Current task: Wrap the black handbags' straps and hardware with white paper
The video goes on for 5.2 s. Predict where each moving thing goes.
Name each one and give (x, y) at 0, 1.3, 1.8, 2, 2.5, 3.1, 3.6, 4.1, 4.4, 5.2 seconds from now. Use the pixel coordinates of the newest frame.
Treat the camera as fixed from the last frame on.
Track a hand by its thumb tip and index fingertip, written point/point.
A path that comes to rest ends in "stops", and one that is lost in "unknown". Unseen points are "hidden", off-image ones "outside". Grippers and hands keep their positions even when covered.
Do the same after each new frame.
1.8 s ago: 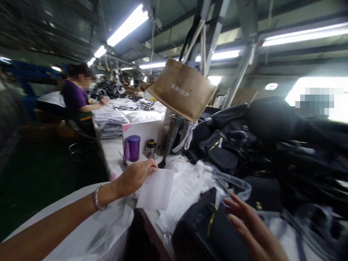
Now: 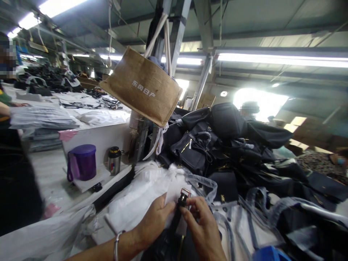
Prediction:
white paper sheet: (174, 191) (187, 212) (188, 213) (188, 213) (190, 222) (190, 226) (190, 226) (195, 229) (196, 224) (200, 214)
black handbag with gold zipper: (174, 243) (186, 241) (188, 243) (187, 242) (191, 246) (194, 249) (194, 251) (195, 258) (198, 260) (204, 254)
left hand: (178, 201)/(185, 193) (190, 211)/(198, 209) (194, 203)/(200, 205) (195, 202)/(199, 206) (200, 212)/(198, 219) (200, 215)/(198, 224) (201, 218)/(193, 222) (200, 222)/(203, 225) (198, 216)/(203, 220) (201, 221)/(203, 231)
right hand: (184, 208)/(184, 207) (194, 192)/(194, 188) (198, 194)/(196, 196) (199, 193)/(198, 197) (201, 199)/(200, 200) (204, 212)/(200, 196) (205, 212)/(203, 203) (207, 213)/(207, 211) (223, 218)/(208, 204) (203, 214)/(200, 213)

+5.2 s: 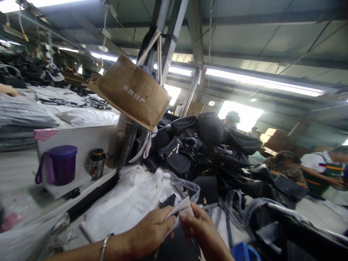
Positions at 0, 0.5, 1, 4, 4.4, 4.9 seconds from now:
white paper sheet: (179, 212) (179, 211) (179, 219) (183, 223) (181, 217) (185, 221)
black handbag with gold zipper: (177, 245) (179, 245) (181, 248) (179, 258) (177, 250) (180, 248)
left hand: (179, 218)/(181, 229) (181, 214)/(182, 229) (181, 223)/(182, 218) (190, 224)/(186, 231) (188, 218)/(186, 225) (189, 222)/(187, 231)
right hand: (182, 212)/(180, 212) (185, 214)/(179, 208) (188, 210)/(188, 211) unknown

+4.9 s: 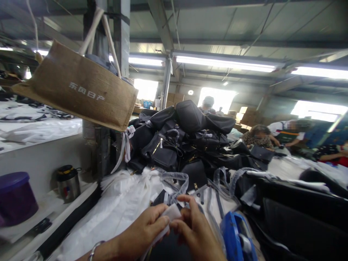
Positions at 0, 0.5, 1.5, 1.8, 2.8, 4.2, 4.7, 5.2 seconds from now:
white paper sheet: (170, 216) (169, 213) (155, 223) (153, 220) (151, 214) hidden (153, 213) (155, 217)
black handbag with gold zipper: (167, 246) (170, 250) (161, 253) (156, 259) outside hidden outside outside
left hand: (173, 217)/(173, 226) (172, 208)/(172, 219) (162, 200)/(169, 217) (153, 211)/(160, 229) (155, 217)/(157, 224) unknown
right hand: (175, 223)/(178, 201) (172, 217)/(171, 205) (164, 213)/(163, 199) (159, 226)/(166, 196) (160, 225)/(164, 194) outside outside unknown

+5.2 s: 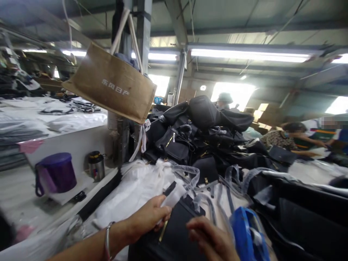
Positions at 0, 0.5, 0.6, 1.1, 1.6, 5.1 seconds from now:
white paper sheet: (172, 199) (168, 203) (169, 200) (169, 198) (162, 200) hidden
black handbag with gold zipper: (171, 236) (166, 233) (166, 233) (169, 232) (173, 221) hidden
left hand: (172, 211)/(171, 211) (169, 215)/(173, 209) (169, 214)/(173, 207) (170, 195)/(172, 205) (165, 190)/(170, 201) unknown

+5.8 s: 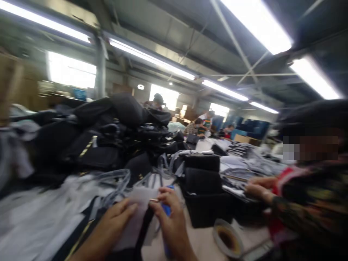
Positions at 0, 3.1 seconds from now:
white paper sheet: (137, 216) (154, 202)
right hand: (150, 207)/(151, 206) (151, 208)/(157, 198)

